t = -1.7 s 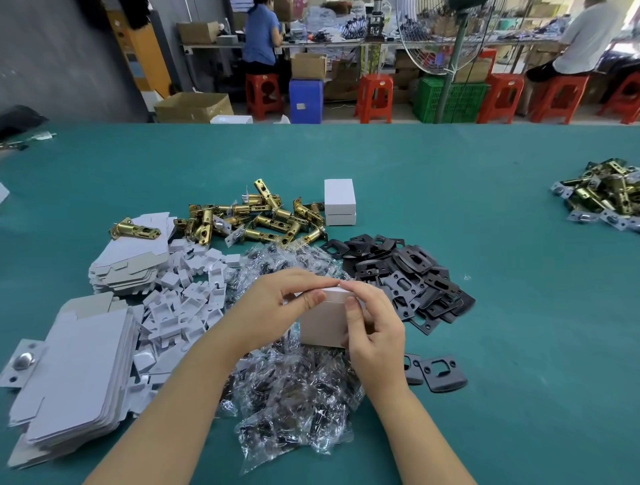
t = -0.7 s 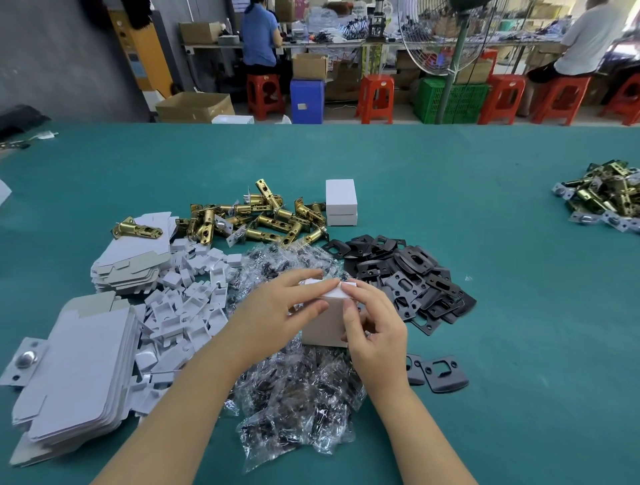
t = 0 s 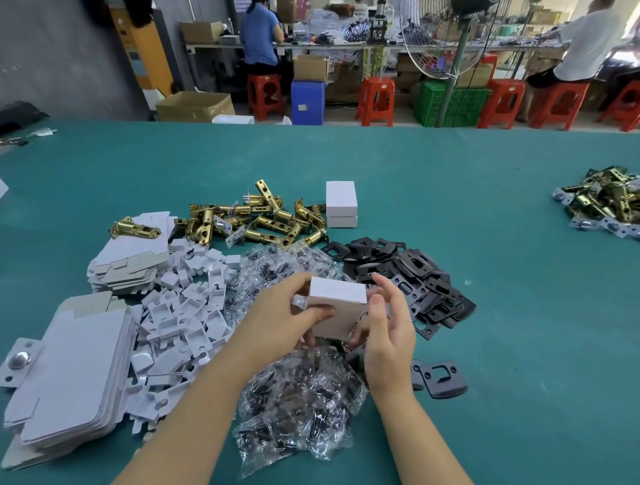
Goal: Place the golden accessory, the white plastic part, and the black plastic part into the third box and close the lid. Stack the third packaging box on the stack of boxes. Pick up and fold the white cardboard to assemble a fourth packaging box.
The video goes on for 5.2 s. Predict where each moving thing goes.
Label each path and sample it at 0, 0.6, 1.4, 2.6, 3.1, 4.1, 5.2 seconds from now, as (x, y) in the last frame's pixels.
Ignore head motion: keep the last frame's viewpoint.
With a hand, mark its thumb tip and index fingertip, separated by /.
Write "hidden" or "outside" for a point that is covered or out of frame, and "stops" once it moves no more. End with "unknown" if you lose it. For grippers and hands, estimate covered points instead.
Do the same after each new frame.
white cardboard box: (336, 306) (340, 285) (351, 254) (338, 189) stops
white folding cardboard box: (74, 371) (74, 371) (74, 371) (74, 371) (74, 371) (74, 371) (106, 388)
left hand: (327, 307)/(330, 287) (340, 323)/(343, 283) (289, 265)/(296, 253) (288, 260)/(300, 258) (289, 261)/(301, 259) (214, 271)/(220, 272) (105, 317)/(113, 315)
right hand: (377, 296)/(372, 276) (362, 290)/(339, 298) (367, 275)/(370, 262) (358, 186)/(357, 195) (356, 186)/(358, 195) (333, 340)/(328, 325) (342, 342)/(335, 331)

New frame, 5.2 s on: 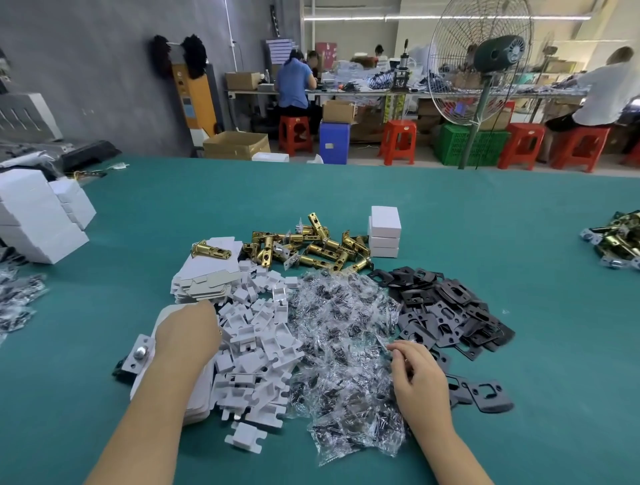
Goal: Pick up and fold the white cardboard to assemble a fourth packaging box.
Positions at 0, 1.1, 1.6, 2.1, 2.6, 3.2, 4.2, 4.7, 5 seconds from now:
white folding cardboard box: (190, 385) (387, 287) (377, 310) (392, 317) (391, 329) (383, 328) (371, 337) (368, 346) (370, 354)
left hand: (201, 321)/(206, 320) (384, 288)/(382, 262) (369, 297)/(360, 276) (397, 315)/(378, 263) (384, 301)/(375, 283) (373, 298)/(362, 275) (362, 298)/(358, 294) (357, 292)/(357, 291) (360, 296)/(360, 298)
right hand: (396, 357)/(389, 347) (384, 295)/(363, 285) (398, 290)/(392, 281) (413, 292)/(375, 298) (403, 307)/(368, 307) (388, 309)/(375, 302) (387, 310)/(389, 281) (381, 316)/(381, 294) (388, 312)/(382, 299)

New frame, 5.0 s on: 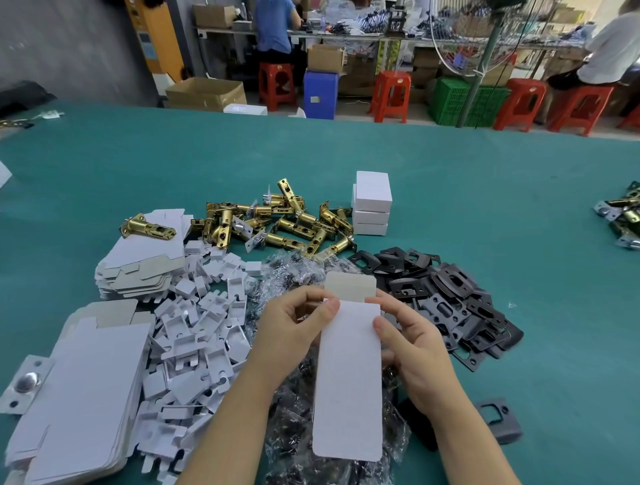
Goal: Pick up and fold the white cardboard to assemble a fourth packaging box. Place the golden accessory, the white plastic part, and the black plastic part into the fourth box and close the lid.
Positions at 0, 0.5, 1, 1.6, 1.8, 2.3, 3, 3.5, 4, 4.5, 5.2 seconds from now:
white folding cardboard box: (349, 365) (357, 375) (362, 369) (353, 370) (355, 369) (361, 368) (365, 371) (353, 331) (377, 301) (386, 303) (392, 300)
left hand: (336, 302)/(336, 300) (337, 304)/(338, 304) (333, 303)/(349, 294) (317, 294)/(332, 284) (319, 294)/(336, 281) (316, 295)/(344, 281) (339, 313)/(353, 285) (317, 293)/(337, 297) (358, 321)/(357, 301) (326, 294)/(334, 300) (328, 248)/(328, 249)
right hand: (373, 321)/(366, 303) (371, 318)/(369, 303) (366, 320)/(366, 291) (356, 334)/(345, 303) (358, 334)/(345, 304) (361, 331)/(352, 305) (369, 331)/(355, 303) (348, 351)/(348, 298) (382, 310)/(381, 293) (399, 298)/(398, 282) (403, 296)/(403, 283)

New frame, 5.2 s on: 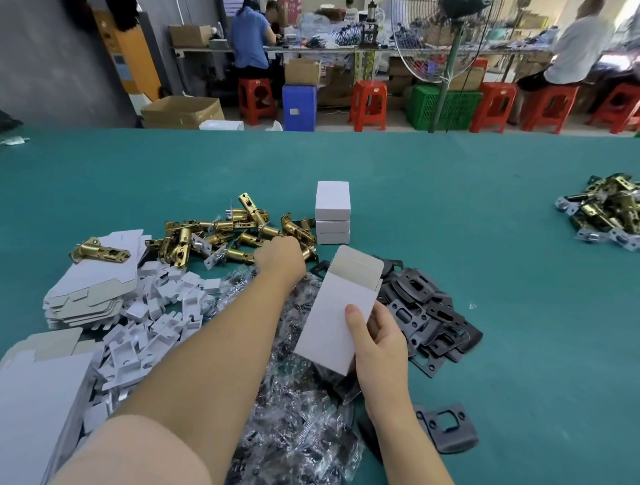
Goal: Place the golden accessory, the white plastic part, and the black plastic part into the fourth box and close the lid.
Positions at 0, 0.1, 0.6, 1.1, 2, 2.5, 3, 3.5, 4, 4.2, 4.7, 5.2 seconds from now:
white folding cardboard box: (338, 312) (338, 312) (321, 314) (306, 328) (306, 326) (316, 320) (313, 321) stops
golden metal latch: (303, 253) (303, 249) (288, 237) (298, 294) hidden hidden hidden hidden hidden hidden hidden hidden
small white plastic part: hidden hidden hidden hidden hidden hidden hidden hidden (184, 288) (197, 289) (253, 276) (289, 298)
left hand: (289, 261)/(290, 261) (294, 254)/(287, 256) (288, 211)/(270, 216) (290, 271)/(292, 269) (284, 268)/(292, 274) (230, 316)/(236, 311) (200, 321)/(195, 307) (177, 318)/(173, 321) (175, 304)/(190, 292) (191, 291)/(206, 277) (255, 291)/(260, 273) (282, 306)/(293, 284)
right hand: (349, 307)/(349, 293) (348, 307)/(349, 295) (325, 316)/(338, 283) (313, 329)/(317, 295) (314, 332)/(328, 290) (321, 324)/(331, 294) (320, 327)/(330, 298) stops

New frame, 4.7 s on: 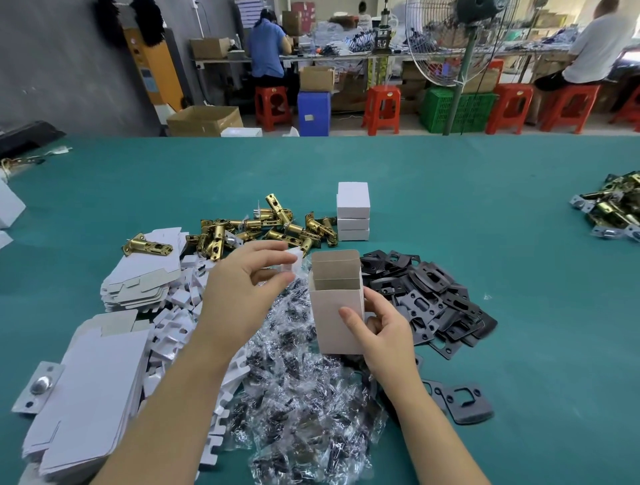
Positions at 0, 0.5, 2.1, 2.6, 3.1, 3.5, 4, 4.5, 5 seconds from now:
white folding cardboard box: (337, 305) (339, 306) hidden hidden (336, 337) (337, 307) stops
small white plastic part: (291, 260) (321, 281) hidden hidden hidden hidden hidden hidden hidden
black strike plate: (467, 404) (467, 404) (467, 404) (490, 399) (354, 273) (320, 277) (315, 268) (343, 285) hidden
left hand: (292, 274)/(298, 257) (315, 288)/(324, 268) (471, 398)/(449, 376) (475, 394)/(482, 372) (379, 278)/(372, 262) (298, 271)/(324, 265) (315, 263)/(308, 267) (332, 276)/(341, 280) (337, 275)/(353, 284)

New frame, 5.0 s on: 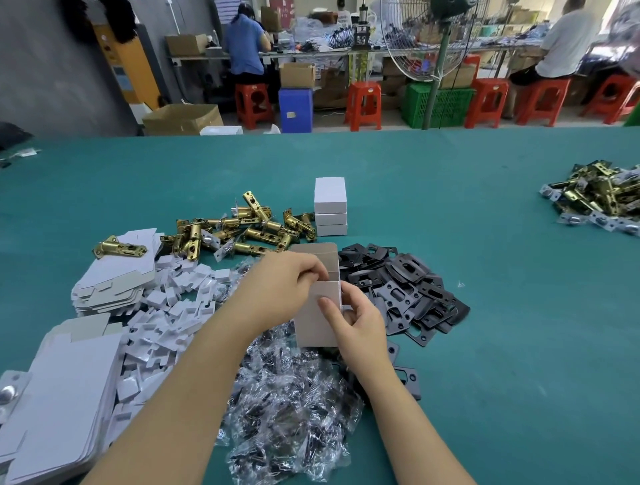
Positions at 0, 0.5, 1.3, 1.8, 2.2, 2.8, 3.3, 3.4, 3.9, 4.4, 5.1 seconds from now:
small clear bag of screws: hidden hidden hidden hidden (269, 322) (276, 264) (322, 274) (323, 276) hidden hidden (308, 277)
left hand: (311, 269)/(327, 277) (304, 283)/(315, 285) (300, 257)/(316, 258) (284, 371)/(297, 344) (272, 311)/(267, 314) (261, 264)/(276, 258) (316, 262)/(323, 263) (315, 266)/(321, 266) (317, 261)/(331, 264) (308, 267)/(326, 268) (278, 261)/(294, 251)

